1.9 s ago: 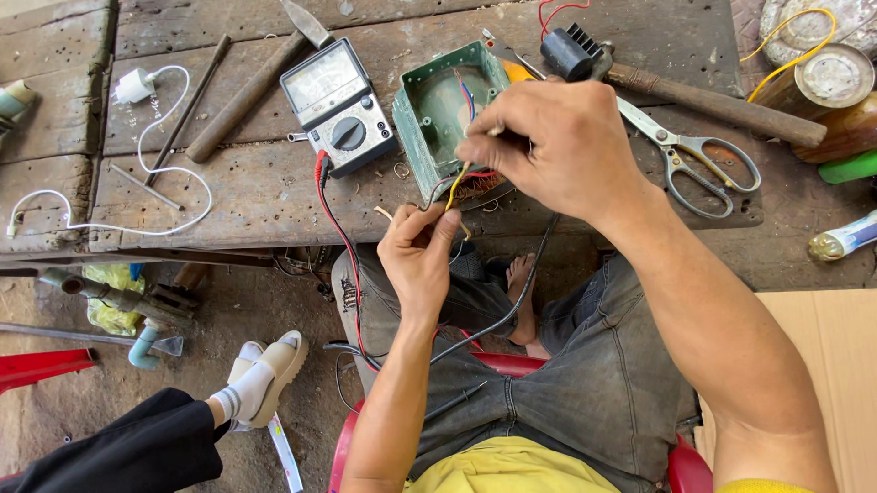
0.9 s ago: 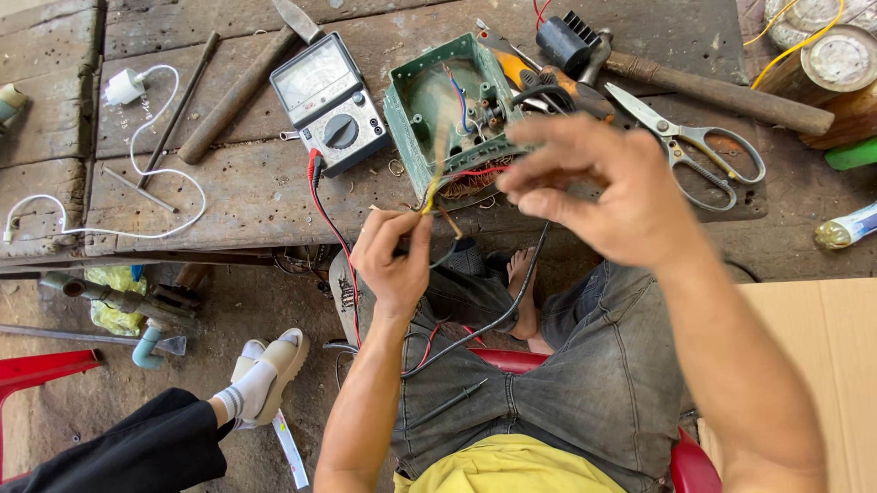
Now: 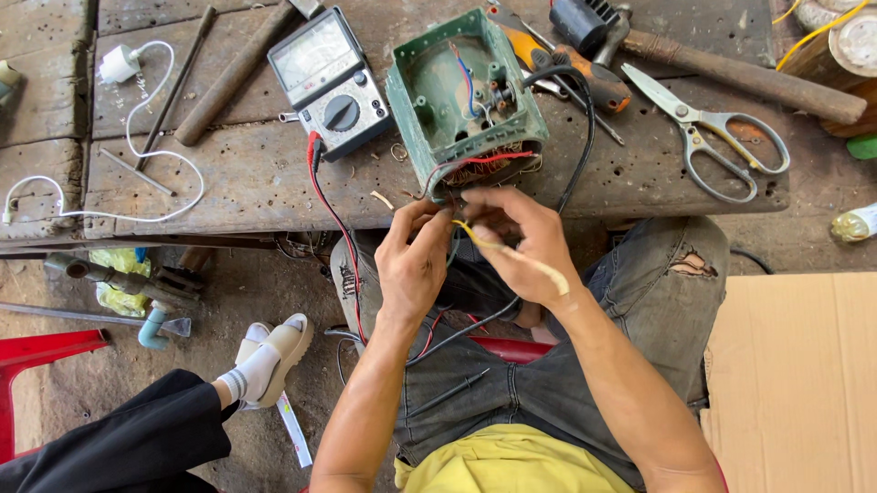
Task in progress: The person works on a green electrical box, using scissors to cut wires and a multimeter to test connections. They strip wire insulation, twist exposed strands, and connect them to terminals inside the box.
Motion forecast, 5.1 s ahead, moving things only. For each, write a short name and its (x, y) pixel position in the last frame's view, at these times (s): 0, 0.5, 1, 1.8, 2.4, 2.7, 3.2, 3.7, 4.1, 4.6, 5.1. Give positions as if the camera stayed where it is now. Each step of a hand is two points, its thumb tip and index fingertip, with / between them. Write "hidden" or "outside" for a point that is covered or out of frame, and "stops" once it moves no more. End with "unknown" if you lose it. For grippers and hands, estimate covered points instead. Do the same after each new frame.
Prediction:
yellow wire with pale sleeve: (504, 251) (526, 247) (544, 223) (507, 241) stops
red multimeter probe: hidden hidden hidden hidden (476, 351) (458, 365) (416, 398) (526, 390) (521, 308) (621, 314) (505, 360)
black multimeter probe: (449, 392) (449, 392) (449, 392) (449, 392) (449, 392) (446, 393) (438, 397) (517, 353) (479, 326) (611, 302) (460, 348)
left hand: (442, 218)/(450, 213) (473, 224)/(448, 196) (460, 239)/(445, 217) (424, 269)/(426, 250) (359, 337)/(356, 333) (377, 352)/(379, 357) (189, 300)/(206, 302) (533, 422)/(560, 440) outside/(503, 485) (492, 471)/(467, 464) (417, 328)/(440, 316)
right hand: (475, 227)/(467, 199) (482, 222)/(480, 212) (497, 210)/(497, 207) (549, 252)/(555, 206) (489, 372)/(485, 358) (410, 399)/(414, 385) (405, 419)/(408, 414) outside (562, 363)/(494, 369) (624, 307)/(588, 301) (503, 367)/(487, 354)

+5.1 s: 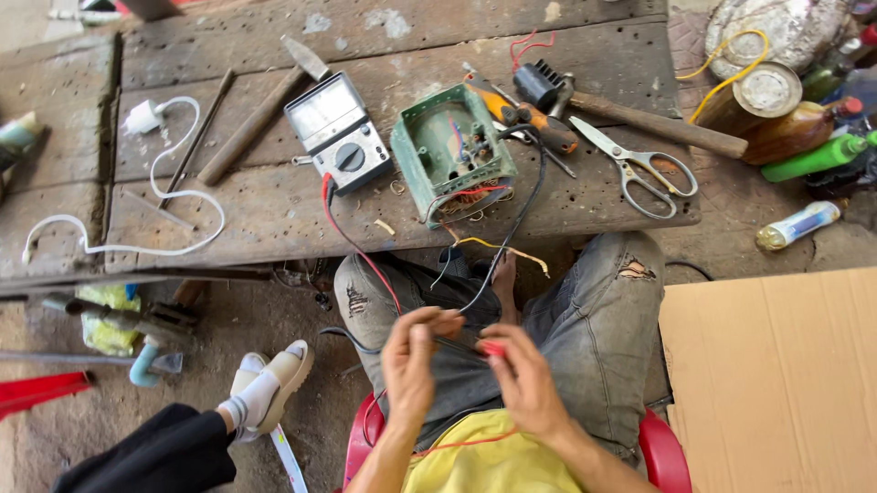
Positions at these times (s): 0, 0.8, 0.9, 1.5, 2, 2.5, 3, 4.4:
red multimeter probe: (493, 349) (511, 252) (509, 249) (441, 227) (472, 182) (480, 201) (447, 203) (465, 203)
black multimeter probe: (455, 344) (402, 352) (407, 358) (405, 359) (404, 345) (425, 309) (426, 304) (503, 319)
left hand: (422, 324)/(439, 314) (389, 331)/(405, 311) (401, 331)/(413, 311) (407, 328)/(410, 318) (409, 322)/(411, 308) (432, 308)/(426, 289) (432, 303)/(427, 285) (516, 310)/(517, 294)
right hand: (492, 355)/(478, 346) (517, 214)/(509, 184) (517, 211)/(506, 187) (435, 232)/(410, 205) (455, 188)/(430, 186) (455, 205)/(415, 183) (432, 209)/(409, 211) (441, 204)/(418, 212)

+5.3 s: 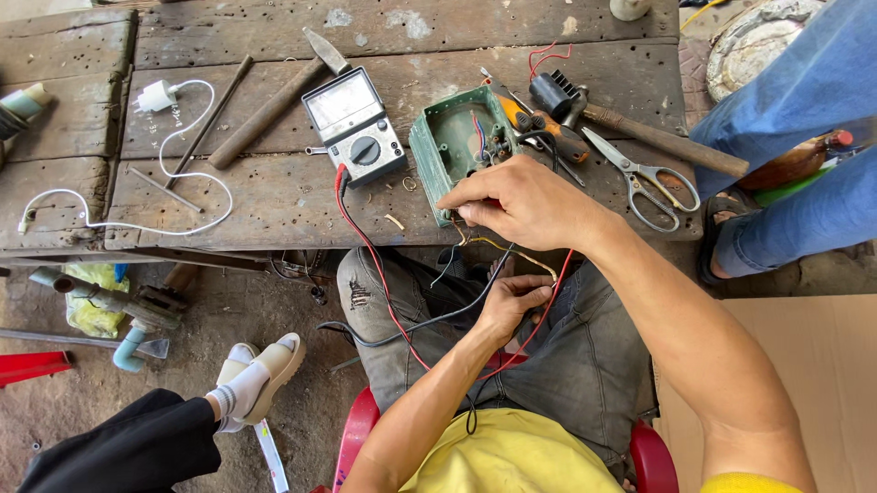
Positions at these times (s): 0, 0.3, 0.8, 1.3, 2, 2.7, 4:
red multimeter probe: (482, 205) (482, 205) (460, 268) (438, 329) (419, 358) (365, 350) (409, 338)
black multimeter probe: (533, 310) (531, 308) (525, 311) hidden hidden (369, 375) hidden
black capacitor with red wires: (551, 95) (551, 95) (551, 95) (551, 95) (545, 86) (439, 354) (570, 180)
left hand: (552, 289)/(553, 279) (551, 290)/(552, 282) (543, 295)/(543, 287) (397, 325)/(401, 302) (408, 379)/(407, 354) (418, 335)/(437, 324) (393, 356)/(387, 351)
right hand: (463, 204)/(441, 211) (462, 204)/(444, 211) (461, 205)/(438, 212) (409, 333)/(400, 329) (535, 98)/(568, 72) (444, 392)/(441, 338) (572, 205)/(600, 134)

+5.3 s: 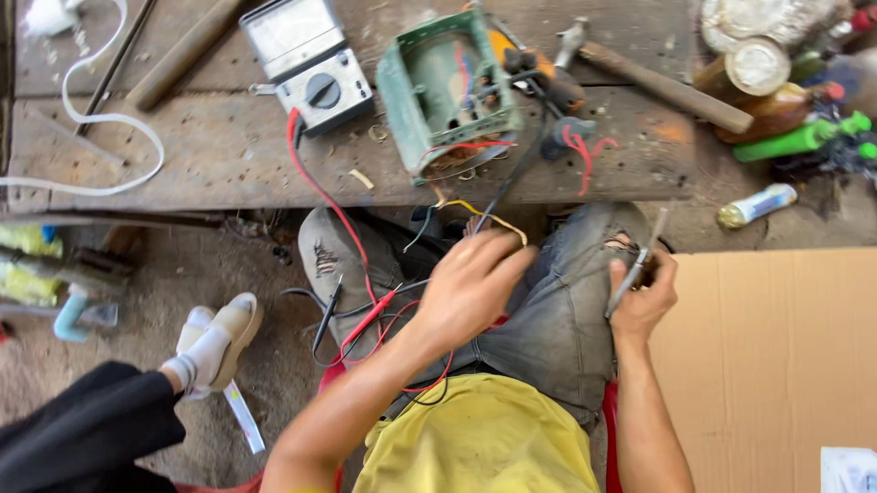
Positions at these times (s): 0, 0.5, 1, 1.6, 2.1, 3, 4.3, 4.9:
black capacitor with red wires: (567, 138) (604, 156) hidden hidden hidden hidden hidden hidden
large metal scissors: (640, 262) (634, 247) (626, 225) (644, 167) (637, 165) (662, 152) (658, 141) (680, 133)
left hand: (524, 265)/(534, 252) (611, 144)/(620, 144) (631, 203)/(628, 209) (672, 164)/(643, 147) (635, 149)/(580, 150) (661, 108)/(662, 122) (646, 110)/(654, 118) (654, 124)/(601, 142)
right hand: (617, 260)/(652, 251) (600, 270)/(638, 244) (604, 262)/(633, 227) (625, 195)/(655, 169) (622, 186)/(639, 171) (640, 173)/(668, 153) (637, 168)/(663, 143) (648, 147)/(659, 141)

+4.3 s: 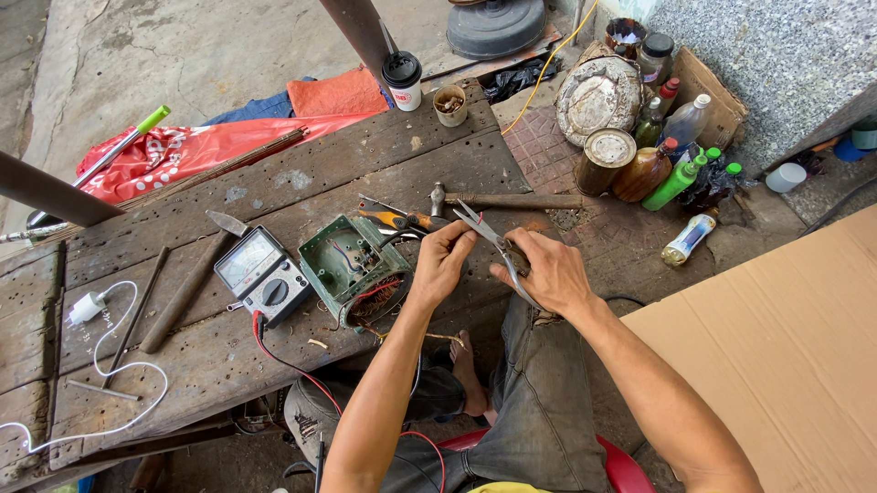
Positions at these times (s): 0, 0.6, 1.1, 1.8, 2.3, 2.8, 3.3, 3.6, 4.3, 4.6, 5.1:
black capacitor with red wires: hidden hidden (461, 252) (457, 267) (475, 267) (477, 263) (474, 274) (474, 278) hidden hidden hidden
large metal scissors: (499, 242) (515, 231) (491, 250) (486, 250) (508, 215) (510, 257) (507, 256) (504, 256) (503, 237) (496, 239) (487, 229)
left hand: (474, 229)/(485, 231) (495, 232)/(467, 255) (459, 205)/(463, 200) (458, 212)/(461, 206) (481, 248)/(480, 232) (464, 239)/(468, 234) (477, 236)/(479, 235) (481, 238)/(483, 237) (506, 242)/(490, 233) (501, 232)/(470, 240) (479, 204)/(486, 199)
right hand: (494, 265)/(507, 241) (497, 248)/(509, 240) (467, 272)/(481, 244) (470, 266)/(486, 238) (486, 240)/(488, 210) (501, 290)/(512, 257) (497, 286)/(510, 250) (493, 281)/(501, 254) (489, 267)/(502, 229) (485, 260)/(494, 236) (482, 251)/(494, 224)

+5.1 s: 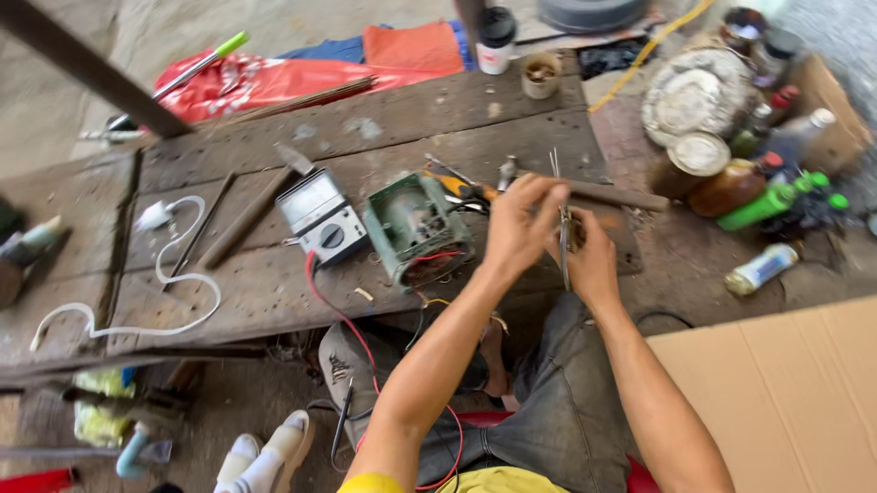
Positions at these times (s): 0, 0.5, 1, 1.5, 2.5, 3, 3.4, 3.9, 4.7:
large metal scissors: (563, 215) (552, 219) (538, 222) (506, 219) (550, 222) (578, 229) (547, 216) (597, 192) (463, 211)
left hand: (563, 187)/(571, 184) (347, 296)/(341, 267) (383, 291)/(384, 290) (339, 279)/(357, 281) (419, 254)/(414, 251) (409, 208)/(412, 206) (405, 216)/(409, 213) (415, 223)/(412, 221) (417, 216)/(415, 218)
right hand: (547, 237)/(564, 212) (566, 249)/(574, 211) (556, 232)/(561, 213) (407, 307)/(407, 300) (565, 260)/(572, 233) (601, 266)/(603, 224) (572, 226)/(558, 194) (578, 206)/(593, 210) (508, 210)/(475, 184)

